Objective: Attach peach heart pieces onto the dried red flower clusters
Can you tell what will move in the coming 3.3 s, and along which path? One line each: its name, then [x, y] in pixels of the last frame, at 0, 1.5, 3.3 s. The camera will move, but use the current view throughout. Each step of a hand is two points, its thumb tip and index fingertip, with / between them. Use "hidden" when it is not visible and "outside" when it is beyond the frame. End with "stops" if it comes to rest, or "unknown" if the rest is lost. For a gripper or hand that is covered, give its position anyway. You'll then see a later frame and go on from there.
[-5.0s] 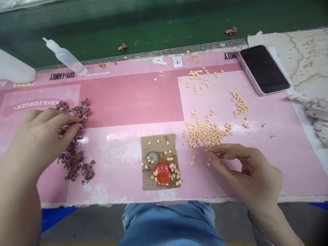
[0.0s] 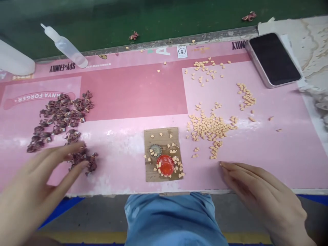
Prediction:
peach heart piece: [220, 163] [189, 155] [191, 157]
left hand: [85, 164]/[85, 148] [119, 176]/[115, 174] unknown
right hand: [227, 176]/[219, 172] [192, 156]/[192, 169] [197, 156]/[190, 161]

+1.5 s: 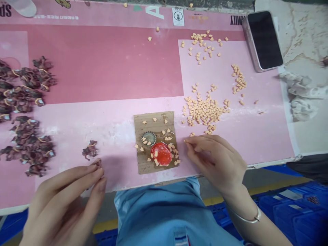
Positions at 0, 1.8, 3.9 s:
dried red flower cluster: [97, 163] hidden [157, 204]
right hand: [187, 142]/[190, 155] [193, 141]/[187, 147] unknown

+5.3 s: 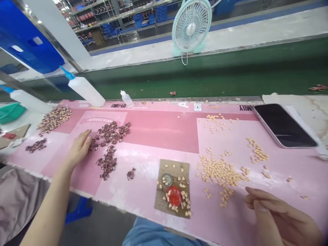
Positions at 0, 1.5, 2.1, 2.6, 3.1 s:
pile of dried red flower clusters: [109, 140] [136, 142] [136, 146] stops
peach heart piece: hidden hidden hidden [221, 199] [192, 184]
left hand: [99, 135]/[95, 129] [133, 163]/[125, 143] [125, 183]/[130, 174] [136, 178]/[136, 176] unknown
right hand: [250, 200]/[256, 208] [231, 209]/[227, 206] [229, 213]/[224, 209] [223, 199]/[228, 211] [197, 191]/[192, 193]

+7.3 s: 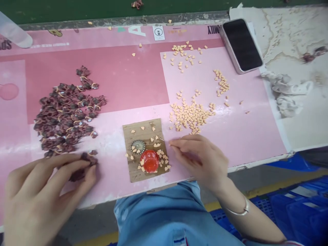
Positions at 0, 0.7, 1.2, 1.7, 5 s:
dried red flower cluster: hidden [95, 161] [114, 172] [138, 187] outside
peach heart piece: [170, 143] [164, 142] [167, 146] [143, 187] hidden
right hand: [176, 145]/[175, 150] [170, 143]/[166, 148] [171, 148]/[168, 156] [150, 182]/[164, 224] [217, 127]/[219, 129]

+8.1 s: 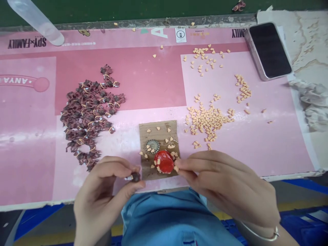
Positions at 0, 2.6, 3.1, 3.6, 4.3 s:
dried red flower cluster: [134, 177] outside outside outside hidden
peach heart piece: hidden [211, 136] [196, 165] [167, 220] [179, 149]
right hand: [185, 171]/[183, 184] [217, 138]/[215, 141] [191, 213]/[184, 204] [171, 205]/[166, 222] [189, 156]/[181, 161]

